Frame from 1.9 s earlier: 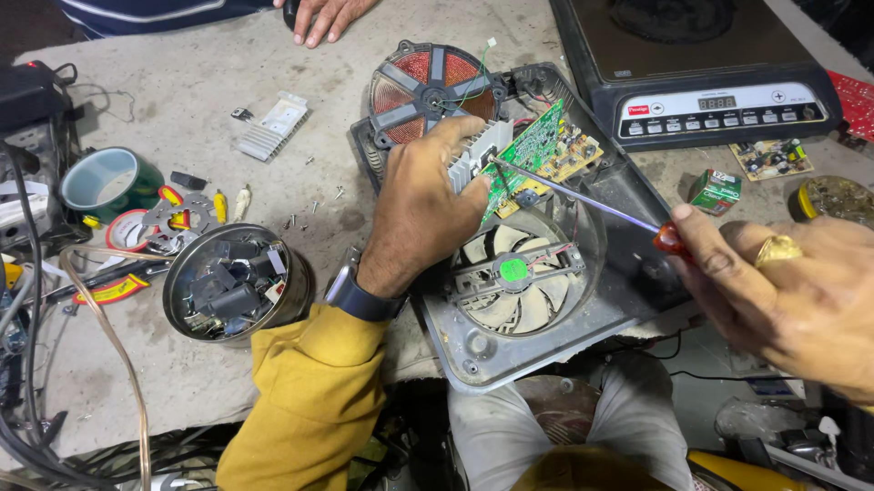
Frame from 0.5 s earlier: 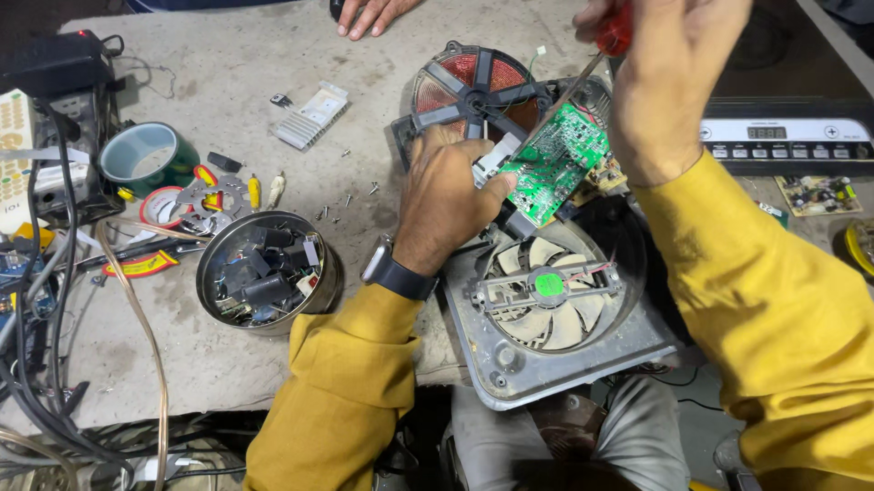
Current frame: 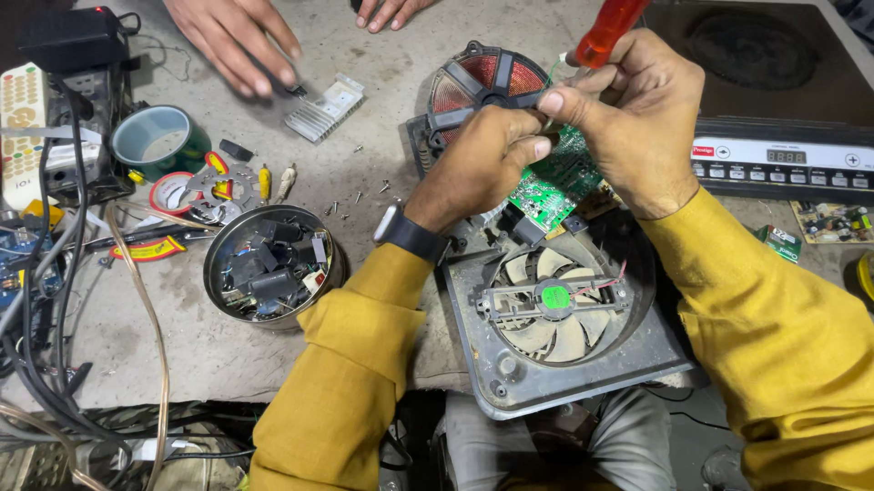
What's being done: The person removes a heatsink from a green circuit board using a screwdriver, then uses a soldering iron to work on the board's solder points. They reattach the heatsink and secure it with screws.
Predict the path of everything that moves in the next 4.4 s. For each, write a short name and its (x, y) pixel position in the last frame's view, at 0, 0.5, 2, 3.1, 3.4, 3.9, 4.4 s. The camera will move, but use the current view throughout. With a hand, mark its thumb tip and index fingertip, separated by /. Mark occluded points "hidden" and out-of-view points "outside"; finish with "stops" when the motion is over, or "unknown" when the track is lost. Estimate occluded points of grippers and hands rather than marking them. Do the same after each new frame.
red-handled screwdriver: (587, 61) (542, 47) (539, 42) (551, 46) (551, 47) (541, 42) (570, 49)
left hand: (545, 143)/(529, 147) (548, 141)/(511, 140) (528, 143)/(505, 161) (545, 144)/(523, 136) (539, 135)/(524, 141) (532, 137)/(522, 133) (512, 151)/(509, 140)
right hand: (545, 94)/(573, 64) (522, 100)/(525, 67) (522, 88)/(530, 61) (522, 96)/(531, 77) (527, 92)/(534, 60) (518, 94)/(524, 61) (547, 78)/(561, 46)

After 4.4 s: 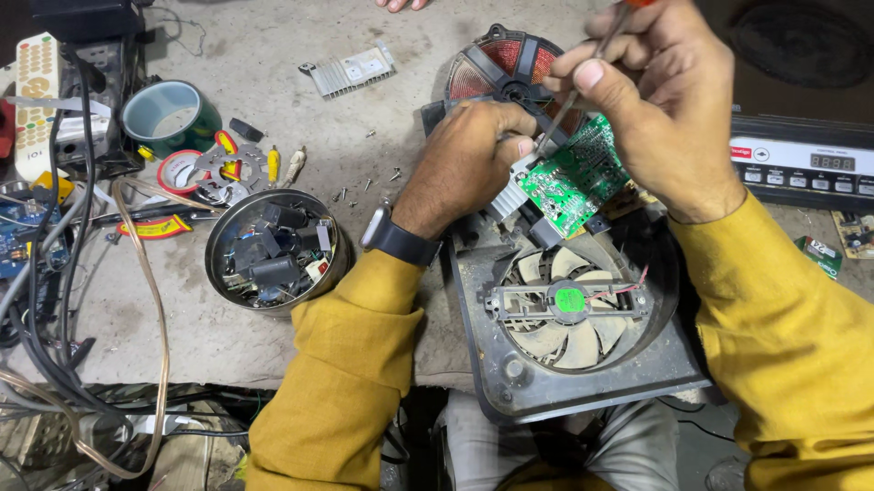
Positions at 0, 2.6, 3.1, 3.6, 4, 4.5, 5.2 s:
red-handled screwdriver: (609, 34) (543, 87) (528, 79) (505, 93) (498, 85) (524, 89) (511, 87)
green circuit board: (576, 177) (584, 173) (589, 151) (582, 164) (573, 174) (558, 193) (562, 187)
finned aluminium heatsink: (511, 191) hidden (526, 164) (507, 206) (503, 206) (499, 213) (506, 208)
left hand: (534, 146)/(533, 134) (535, 210)/(512, 174) (546, 188)/(509, 171) (538, 153)/(539, 161) (552, 156)/(524, 143) (552, 162)/(554, 101) (543, 164)/(536, 129)
right hand: (580, 66)/(599, 31) outside/(562, 13) outside (495, 19)/(499, 35) (491, 18)/(489, 29) (522, 114)/(528, 50) (507, 144)/(515, 106)

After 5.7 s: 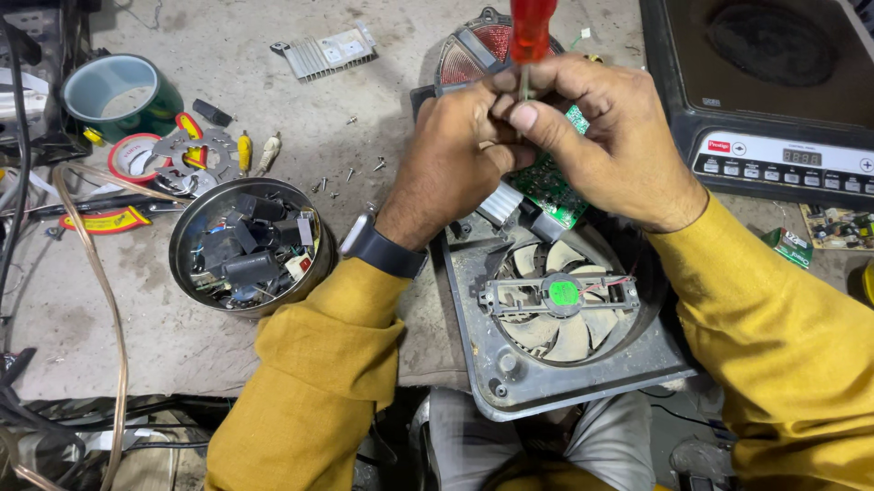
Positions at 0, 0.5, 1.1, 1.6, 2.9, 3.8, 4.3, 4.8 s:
red-handled screwdriver: (527, 60) (538, 50) (544, 45) (536, 80) (854, 188) (807, 194) stops
green circuit board: (553, 180) (552, 183) (552, 187) (549, 189) (574, 172) (557, 174) (664, 140) (804, 84)
finned aluminium heatsink: (500, 202) (498, 203) (495, 200) (498, 202) (508, 175) (512, 141) (560, 71) hidden
left hand: (518, 142)/(526, 106) (527, 151)/(528, 109) (526, 152)/(510, 75) (535, 162)/(536, 93) (517, 217)/(502, 144) (506, 179)/(510, 120) (578, 87)/(558, 44) (793, 80)/(805, 52)
right hand: (509, 121)/(511, 94) (518, 108)/(521, 74) (522, 103)/(530, 71) (525, 110)/(538, 54) (831, 213)/(833, 211) (530, 224)/(566, 94) (618, 198)/(697, 50) (715, 141)/outside

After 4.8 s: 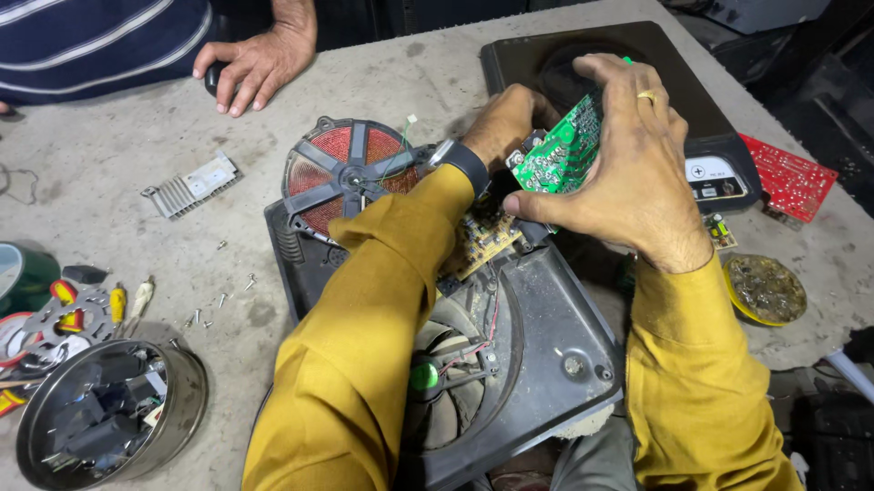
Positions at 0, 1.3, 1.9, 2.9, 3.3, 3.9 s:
green circuit board: (563, 150) (442, 241) (440, 247) (571, 158) (619, 125) (490, 194)
left hand: (576, 136)/(582, 108) (421, 233)/(438, 237) (410, 273)/(409, 257) (550, 247)/(551, 231) (515, 235)/(517, 224) (447, 199)/(441, 190)
right hand: (516, 210)/(589, 61) (427, 293)/(420, 184) (427, 310)/(413, 193) unknown

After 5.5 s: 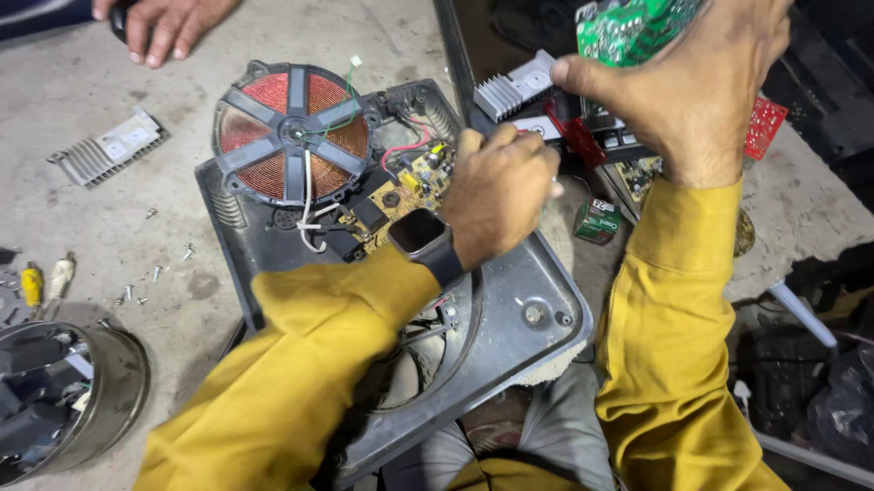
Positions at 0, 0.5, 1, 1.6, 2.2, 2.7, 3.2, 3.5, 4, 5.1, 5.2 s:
green circuit board: (631, 27) (468, 119) (397, 191) (386, 219) (397, 208) stops
grey-handled soldering iron: (785, 297) (785, 297) (785, 297) (785, 297) (785, 297) outside outside (754, 256) (581, 255) (572, 264) (572, 265)
left hand: (560, 184)/(548, 171) (387, 155)/(402, 174) (371, 214)/(386, 186) (360, 243)/(379, 217) (345, 263)/(374, 237) (339, 272)/(362, 240) (356, 267)/(377, 261) (358, 271)/(382, 264) (363, 275)/(371, 253) (360, 277)/(362, 251) (360, 280)/(362, 255)
right hand: (582, 83)/outside (446, 205)/(461, 31) (384, 256)/(371, 127) (373, 294)/(331, 124) (865, 353)/(775, 341) outside outside (746, 260)/(735, 258) (612, 267)/(597, 276) (595, 286)/(579, 291) (598, 290)/(580, 291)

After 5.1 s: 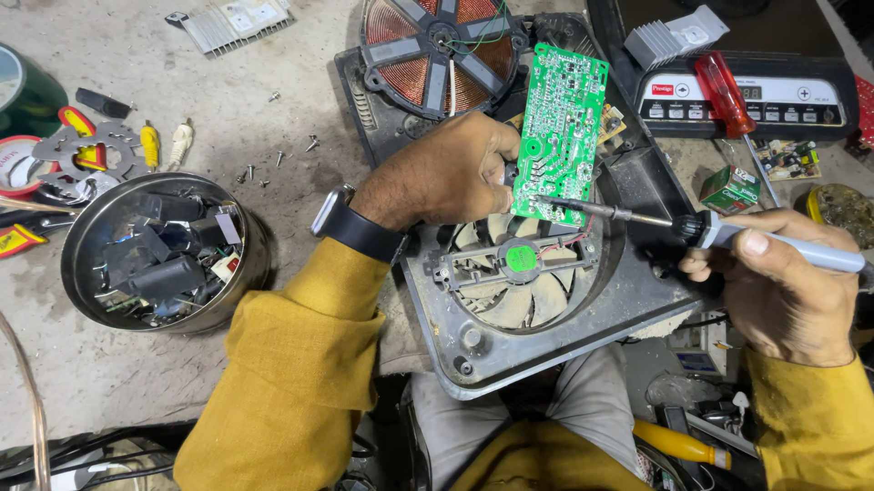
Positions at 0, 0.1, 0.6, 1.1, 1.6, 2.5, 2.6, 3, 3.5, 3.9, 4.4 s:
grey-handled soldering iron: (699, 229) (699, 230) (695, 236) (696, 245) (692, 245) (674, 279) (673, 283) (674, 278) (678, 283) (665, 298) (659, 305)
left hand: (505, 200)/(507, 175) (503, 203)/(506, 179) (512, 201)/(526, 167) (509, 197)/(497, 181) (511, 201)/(511, 181) (501, 196)/(486, 184) (502, 198)/(488, 188) (502, 197)/(495, 187) (509, 198)/(505, 188) stops
right hand: (754, 245)/(725, 250) (757, 249)/(726, 250) (750, 259)/(718, 251) (757, 262)/(722, 256) (750, 261)/(718, 259) (742, 314)/(696, 299) (735, 319)/(695, 302) (728, 310)/(696, 293) (725, 314)/(697, 299) (722, 338)/(687, 310) (711, 344)/(680, 313)

